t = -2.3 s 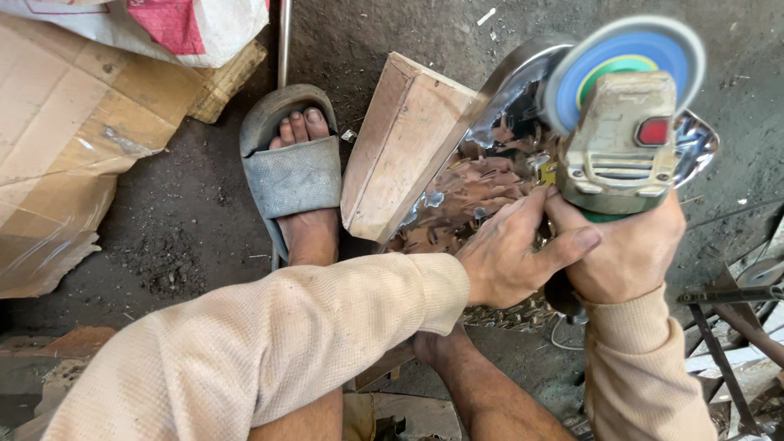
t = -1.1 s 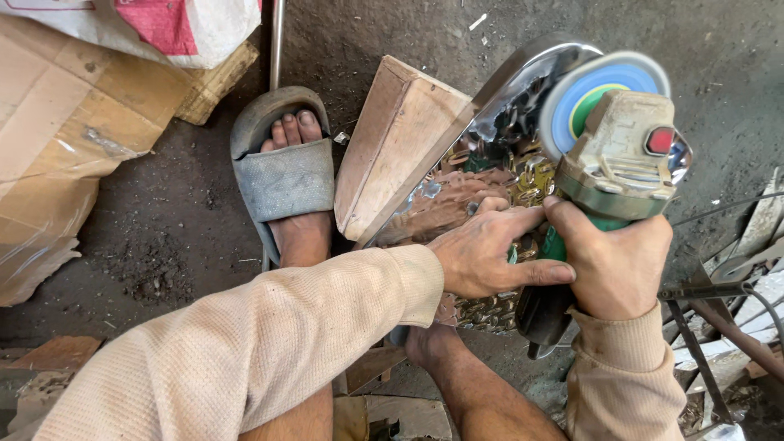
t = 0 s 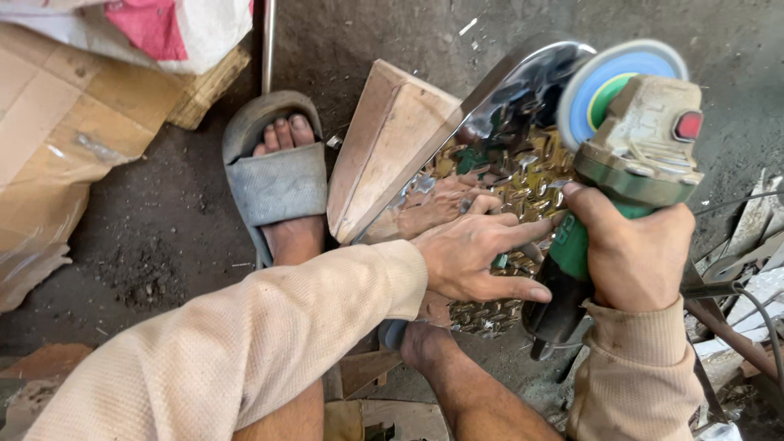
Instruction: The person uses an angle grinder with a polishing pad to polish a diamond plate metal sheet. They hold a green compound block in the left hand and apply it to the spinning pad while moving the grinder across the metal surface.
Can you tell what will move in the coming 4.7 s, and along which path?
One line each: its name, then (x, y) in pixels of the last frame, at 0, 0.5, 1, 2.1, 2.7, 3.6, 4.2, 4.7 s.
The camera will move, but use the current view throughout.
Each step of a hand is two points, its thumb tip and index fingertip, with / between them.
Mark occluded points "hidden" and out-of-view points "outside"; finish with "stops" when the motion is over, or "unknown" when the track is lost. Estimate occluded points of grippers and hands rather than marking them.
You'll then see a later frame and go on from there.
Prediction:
left hand: (542, 301)/(561, 225) (541, 296)/(545, 236) (542, 291)/(531, 240) (545, 278)/(534, 239) (543, 279)/(553, 203) (544, 278)/(567, 203) (539, 283)/(571, 214) (556, 257)/(558, 208)
right hand: (569, 182)/(586, 167) (556, 175)/(579, 150) (540, 171)/(586, 154) (539, 158)/(617, 131) (570, 151)/(613, 129) (586, 128)/(609, 111) (645, 111)/(663, 104) (600, 155)/(620, 137)

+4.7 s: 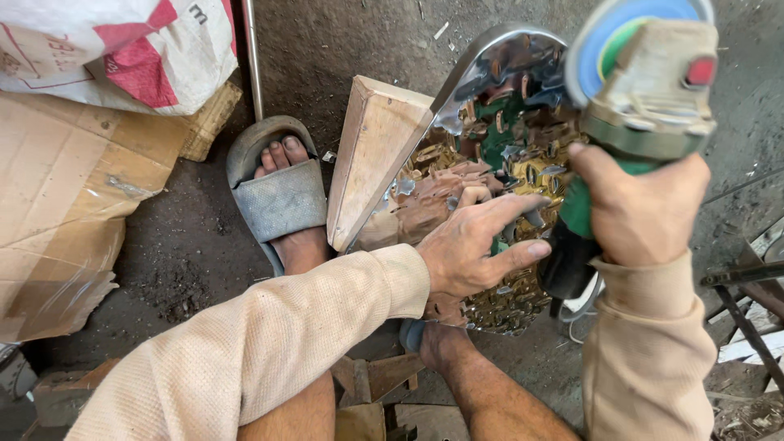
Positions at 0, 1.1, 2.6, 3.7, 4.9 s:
green polishing compound block: (497, 247) hidden hidden (518, 198) (525, 129)
left hand: (541, 250)/(545, 200) (528, 250)/(526, 218) (529, 257)/(528, 226) (527, 218)/(529, 179) (520, 130)/(525, 118)
right hand: (576, 141)/(597, 120) (511, 139)/(581, 94) (505, 144)/(578, 88) (632, 253)/(692, 184) (556, 254)/(571, 208)

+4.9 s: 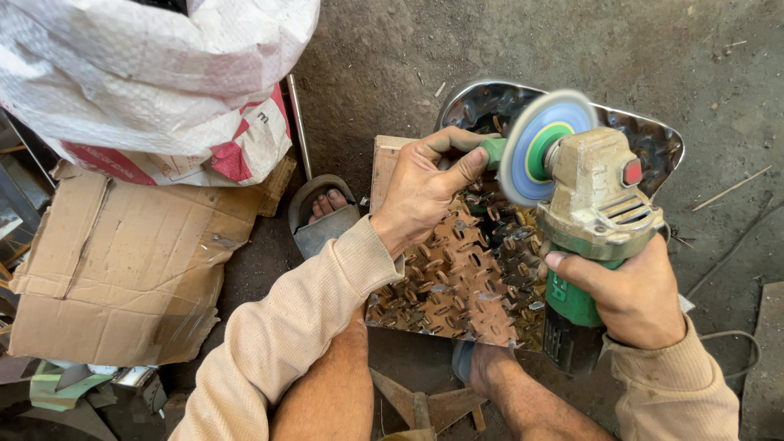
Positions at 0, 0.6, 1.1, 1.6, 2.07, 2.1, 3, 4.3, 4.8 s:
green polishing compound block: (495, 153) (491, 151) (511, 248) (522, 243) (533, 239) stops
left hand: (487, 154)/(494, 145) (483, 152)/(490, 143) (502, 255)/(501, 249) (498, 223)/(520, 190) (501, 239)/(517, 222) (500, 240)/(518, 219) (499, 246)/(524, 211) (509, 249)/(519, 189) (513, 253)/(516, 183)
right hand: (548, 255)/(559, 213) (545, 255)/(556, 216) (619, 233)/(580, 195) (505, 180)/(553, 123) (501, 166)/(555, 116) (502, 163)/(558, 115) (484, 177)/(514, 104) (478, 147)/(510, 86) (514, 142)/(545, 103)

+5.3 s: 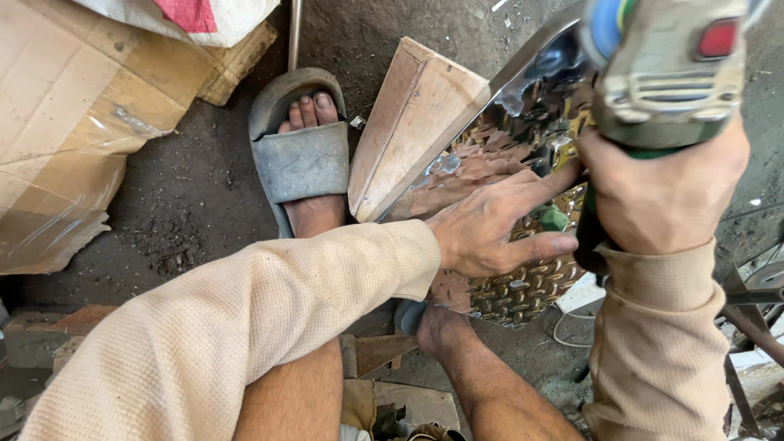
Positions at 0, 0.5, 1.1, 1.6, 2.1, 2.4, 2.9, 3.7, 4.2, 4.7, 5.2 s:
left hand: (567, 243)/(579, 161) (570, 260)/(595, 178) (574, 236)/(575, 178) (567, 240)/(580, 195) (553, 249)/(565, 202) (552, 250)/(559, 202) (548, 241)/(559, 201) (547, 247)/(549, 220) (545, 244)/(554, 206) (551, 233)/(567, 197) (545, 234)/(565, 234)
right hand: (589, 120)/(658, 81) (653, 156)/(671, 146) (554, 134)/(630, 91) (566, 137)/(656, 84) (533, 164)/(620, 123) (529, 164)/(602, 111) (530, 160)/(605, 97) (536, 168)/(629, 135) (523, 165)/(609, 127) (559, 164)/(644, 137) (672, 247)/(697, 230)

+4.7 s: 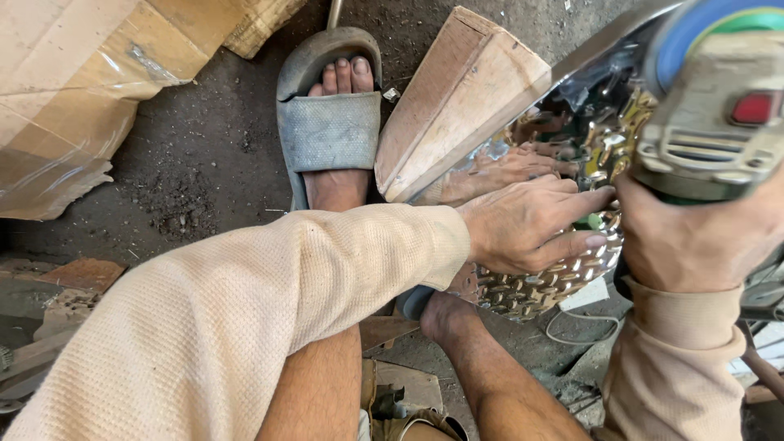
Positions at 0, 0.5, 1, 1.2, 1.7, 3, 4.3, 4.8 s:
green polishing compound block: (589, 222) (594, 227) (690, 118) (691, 121) (686, 126) (561, 233) stops
left hand: (600, 238)/(619, 202) (579, 237)/(601, 239) (702, 126)/(720, 93) (706, 130)/(723, 103) (712, 132)/(723, 115) (636, 282)/(618, 200) (598, 245)/(598, 213) (595, 244)/(594, 214)
right hand: (617, 166)/(718, 148) (716, 264)/(743, 249) (673, 275)/(700, 243) (654, 267)/(677, 239) (661, 270)/(681, 246) (638, 217)/(768, 135) (578, 169)/(674, 126) (573, 171)/(680, 124)

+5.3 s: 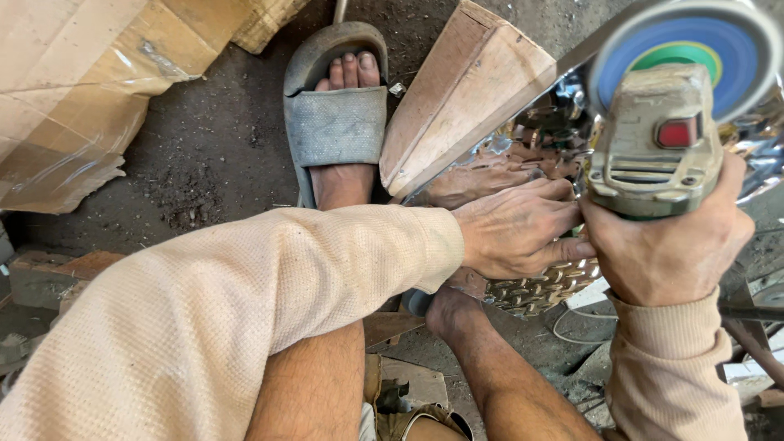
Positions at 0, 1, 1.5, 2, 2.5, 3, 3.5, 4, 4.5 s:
left hand: (592, 252)/(580, 230) (591, 246)/(576, 230) (589, 251)/(592, 219) (587, 260)/(589, 213) (590, 259)/(585, 218) (585, 269)/(574, 225) (596, 277)/(615, 195) (582, 288)/(612, 206) (576, 296)/(609, 222)
right hand: (588, 179)/(708, 144) (589, 167)/(700, 137) (588, 177)/(698, 129) (585, 172)/(688, 122) (590, 157)/(712, 114) (586, 152)/(704, 125) (607, 177)/(656, 154) (608, 180)/(657, 168) (616, 184)/(645, 159)

